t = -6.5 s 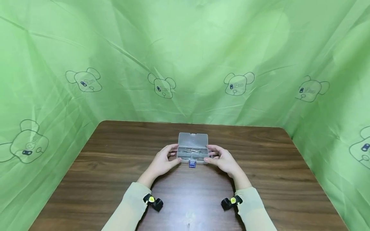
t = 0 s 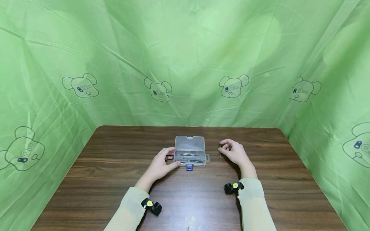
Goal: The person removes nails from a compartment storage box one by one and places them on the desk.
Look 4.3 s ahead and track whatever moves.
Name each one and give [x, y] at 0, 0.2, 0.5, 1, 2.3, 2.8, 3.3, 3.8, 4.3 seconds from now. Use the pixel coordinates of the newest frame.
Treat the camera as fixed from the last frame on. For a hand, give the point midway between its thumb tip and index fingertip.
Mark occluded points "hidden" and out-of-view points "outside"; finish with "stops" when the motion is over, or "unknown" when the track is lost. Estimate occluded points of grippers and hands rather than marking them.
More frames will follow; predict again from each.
right hand: [220, 147] [219, 148] [219, 148] [217, 149] [201, 143] [191, 152] [191, 154] [193, 156] [193, 157]

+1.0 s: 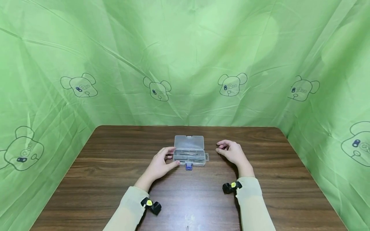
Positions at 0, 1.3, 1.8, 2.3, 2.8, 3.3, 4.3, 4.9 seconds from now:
right hand: [217, 148] [200, 142] [190, 151] [190, 153] [192, 155] [192, 157] stops

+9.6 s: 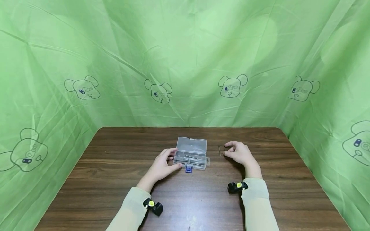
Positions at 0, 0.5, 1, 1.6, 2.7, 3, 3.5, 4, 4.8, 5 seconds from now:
right hand: [224, 150] [223, 150] [223, 146] [207, 145] [192, 158] stops

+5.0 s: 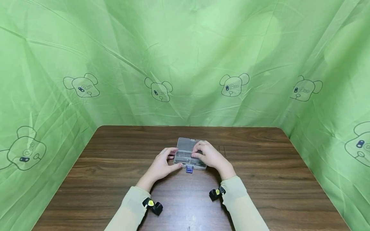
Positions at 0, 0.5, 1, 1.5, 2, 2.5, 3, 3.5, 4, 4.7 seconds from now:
thin metal nail: hidden [196, 146] [205, 138] [213, 137] [227, 140] [232, 148] [230, 149] stops
right hand: [192, 156] [196, 148] [204, 137] [212, 137] [227, 138] [232, 145] [230, 146] [230, 148] [229, 148] [228, 145]

